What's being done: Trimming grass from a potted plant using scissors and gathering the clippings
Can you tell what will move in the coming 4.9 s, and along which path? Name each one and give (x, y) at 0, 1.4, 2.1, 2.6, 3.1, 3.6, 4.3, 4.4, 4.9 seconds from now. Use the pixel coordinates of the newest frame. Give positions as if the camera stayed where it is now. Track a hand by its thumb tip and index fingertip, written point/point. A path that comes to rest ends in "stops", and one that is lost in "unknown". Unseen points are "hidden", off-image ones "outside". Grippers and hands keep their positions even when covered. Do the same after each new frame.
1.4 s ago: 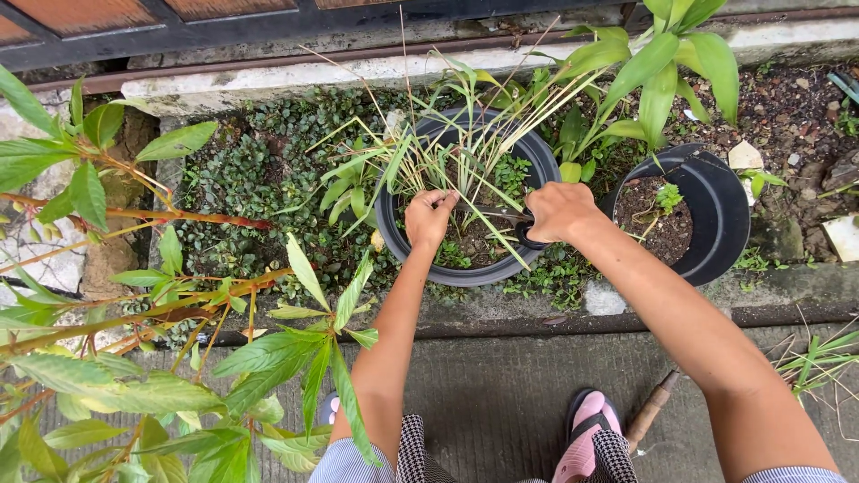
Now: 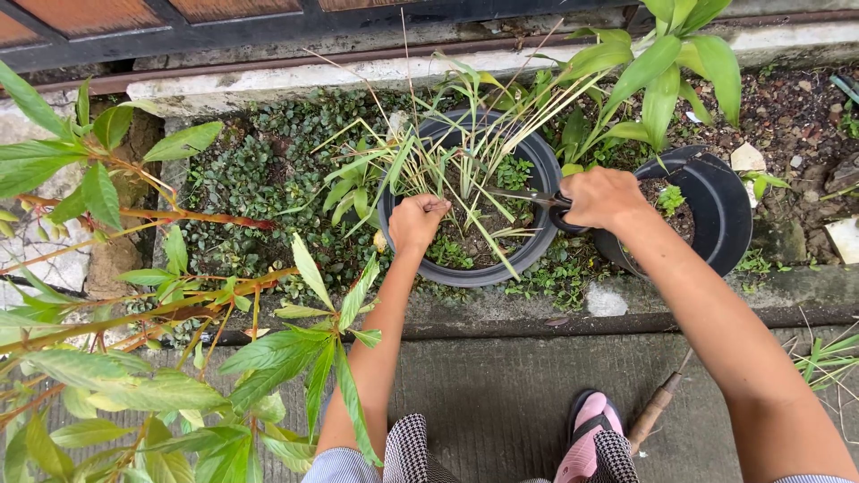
black-handled metal scissors: (544, 201) (548, 215) (548, 211) (534, 217) (541, 217) (538, 215) (521, 216) (515, 214) (518, 224)
left hand: (448, 208)/(448, 207) (483, 186)/(478, 181) (476, 193)/(480, 197) (493, 179)/(494, 189) (491, 174)/(491, 189) (489, 172)/(485, 188) (488, 181)/(486, 194) stops
right hand: (582, 216)/(576, 210) (580, 235)/(583, 233) (581, 235)/(581, 226) (557, 235)/(567, 229) (553, 236)/(568, 241) (560, 234)/(574, 236) (533, 227)/(544, 233) (518, 223)/(536, 232) (521, 232)/(535, 236)

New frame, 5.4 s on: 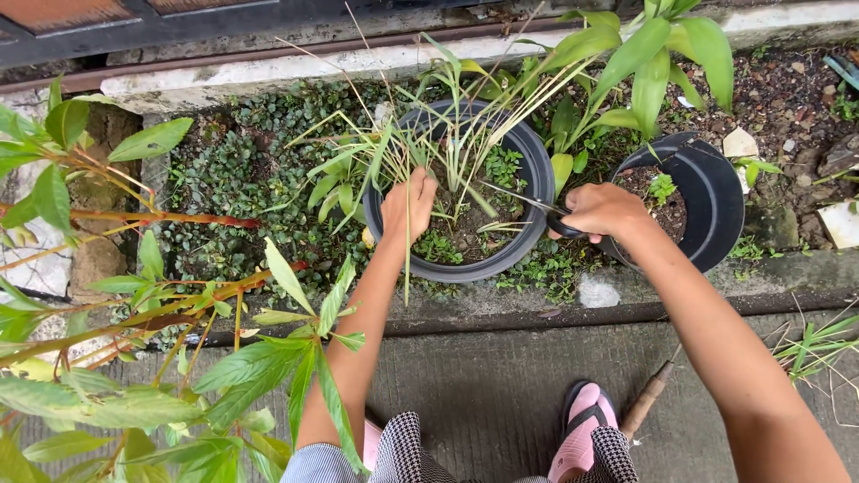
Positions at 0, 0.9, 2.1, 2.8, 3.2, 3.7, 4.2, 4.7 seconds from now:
black-handled metal scissors: (540, 205) (552, 202) (511, 207) (488, 196) (487, 199) (527, 194) (579, 197) (560, 199)
bunch of dry grass stalks: (409, 181) (447, 190) (440, 179) (430, 179) (426, 176) (394, 151) (397, 117) (463, 155)
left hand: (431, 180)/(430, 195) (457, 200)/(459, 202) (459, 181)/(461, 181) (445, 180)/(449, 183) (445, 181)/(448, 183) (394, 173)/(407, 198) (406, 149)/(422, 174) (478, 173)/(481, 174)
right hand: (567, 230)/(575, 229) (577, 231)/(594, 222) (543, 233)/(543, 215) (524, 218)/(514, 188) (526, 217)/(514, 197) (541, 238)/(564, 206) (592, 239)/(629, 217) (604, 231)/(598, 215)

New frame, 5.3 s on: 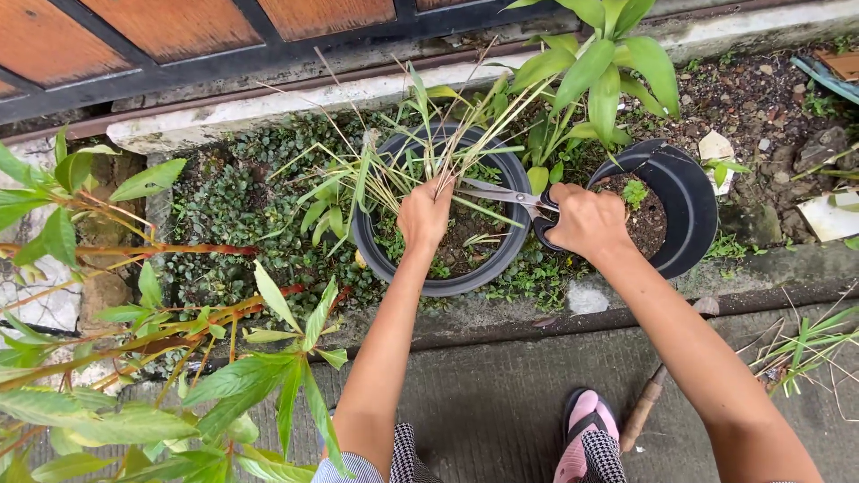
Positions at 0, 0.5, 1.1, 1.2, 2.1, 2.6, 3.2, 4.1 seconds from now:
black-handled metal scissors: (525, 200) (524, 202) (504, 204) (502, 202) (498, 205) (539, 206) (558, 194) (546, 174)
bunch of dry grass stalks: (442, 168) (444, 161) (440, 170) (441, 170) (436, 167) (401, 108) (486, 124) (465, 129)
left hand: (448, 186)/(456, 196) (452, 181)/(454, 182) (455, 190)/(458, 193) (454, 191)/(457, 194) (448, 192)/(452, 190) (405, 143)/(425, 147) (478, 148)/(491, 151) (465, 159)/(464, 153)
right hand: (559, 230)/(561, 207) (551, 228)/(555, 208) (541, 221)/(534, 207) (537, 219)/(529, 202) (533, 223)/(528, 209) (573, 232)/(577, 227) (582, 229)/(591, 222) (571, 213)/(569, 203)

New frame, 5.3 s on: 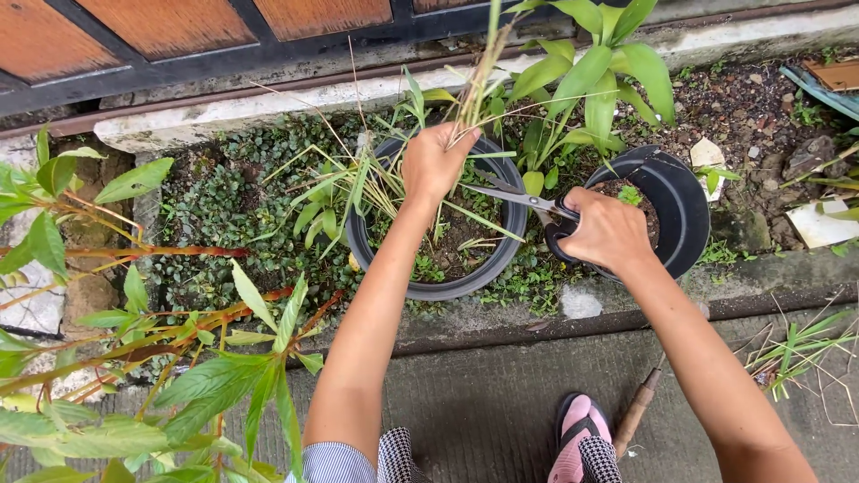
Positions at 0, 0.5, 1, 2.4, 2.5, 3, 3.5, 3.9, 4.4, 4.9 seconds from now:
black-handled metal scissors: (537, 204) (512, 196) (483, 180) (544, 197) (539, 204) (510, 214) stops
bunch of dry grass stalks: (470, 107) (484, 112) (475, 104) (378, 64) (368, 57) (411, 85) (598, 130) (699, 153) outside (858, 370)
left hand: (477, 138)/(469, 162) (483, 134)/(471, 164) (470, 133)/(469, 159) (386, 82)/(405, 106) (375, 76)/(393, 102) (416, 105)/(441, 132) (589, 184)/(573, 180) (682, 218)/(659, 183) (776, 257)/(753, 230) (737, 257)/(724, 238)
right hand: (562, 243)/(571, 211) (534, 231)/(545, 211) (492, 212)/(517, 185) (576, 233)/(578, 222) (569, 238)/(573, 226) (526, 251)/(539, 211) (546, 196)/(561, 138) (689, 168)/(663, 168) outside (832, 354)/(832, 375)

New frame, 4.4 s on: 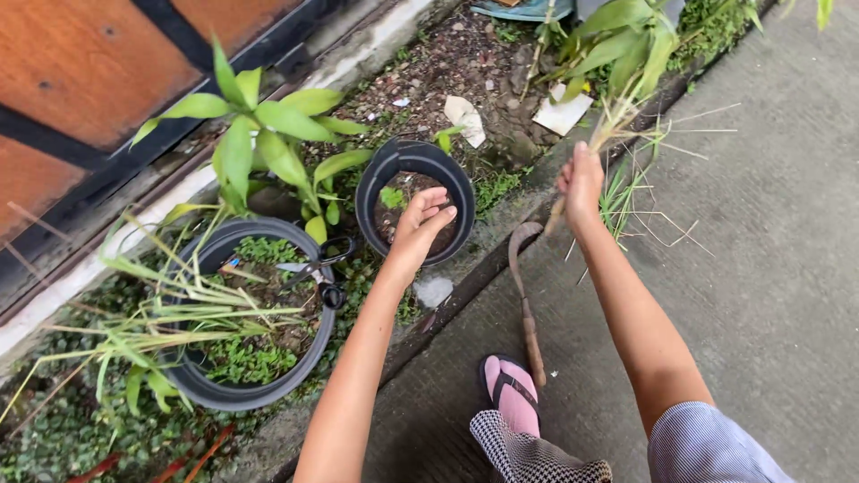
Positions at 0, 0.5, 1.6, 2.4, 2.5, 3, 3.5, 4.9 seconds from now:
black-handled metal scissors: (318, 270) (318, 270) (318, 270) (310, 259) (307, 255) (312, 263) (306, 272) (273, 291)
bunch of dry grass stalks: (604, 134) (647, 203) (607, 223) stops
left hand: (457, 209)/(444, 191) (458, 212)/(450, 198) (191, 275)/(193, 256) (145, 374)/(163, 364) (170, 369)/(181, 357) (219, 341)/(222, 341) (208, 327)/(208, 326) (174, 343)/(163, 335)
right hand: (582, 142)/(575, 155) (625, 204)/(637, 217) (307, 271)/(306, 258) (309, 296)/(331, 258) (301, 304)/(325, 266) (328, 283)/(322, 268) (319, 285)/(313, 268) (268, 300)/(269, 288)

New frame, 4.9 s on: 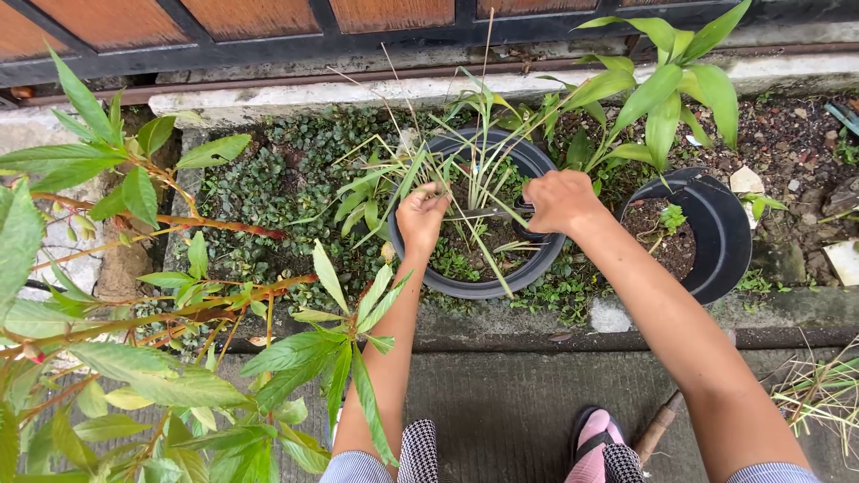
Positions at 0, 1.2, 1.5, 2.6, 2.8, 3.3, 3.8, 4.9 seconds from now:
black-handled metal scissors: (513, 215) (538, 214) (563, 212) (546, 215) (544, 213) (544, 213) (510, 204) (506, 205)
bunch of green grass blades: (443, 195) (437, 192) (437, 172) (470, 155) (479, 148) (469, 151) (467, 157) (468, 160)
left hand: (449, 197)/(445, 185) (435, 202)/(445, 210) (447, 194)/(448, 198) (455, 166)/(470, 174) (467, 174)/(475, 184) (462, 170)/(466, 170) stops
right hand: (539, 222)/(541, 213) (572, 233)/(576, 224) (581, 240)/(597, 227) (585, 248)/(587, 235) (579, 247)/(577, 231) (583, 249)/(578, 231) (542, 232)/(548, 212) (532, 229)/(545, 221)

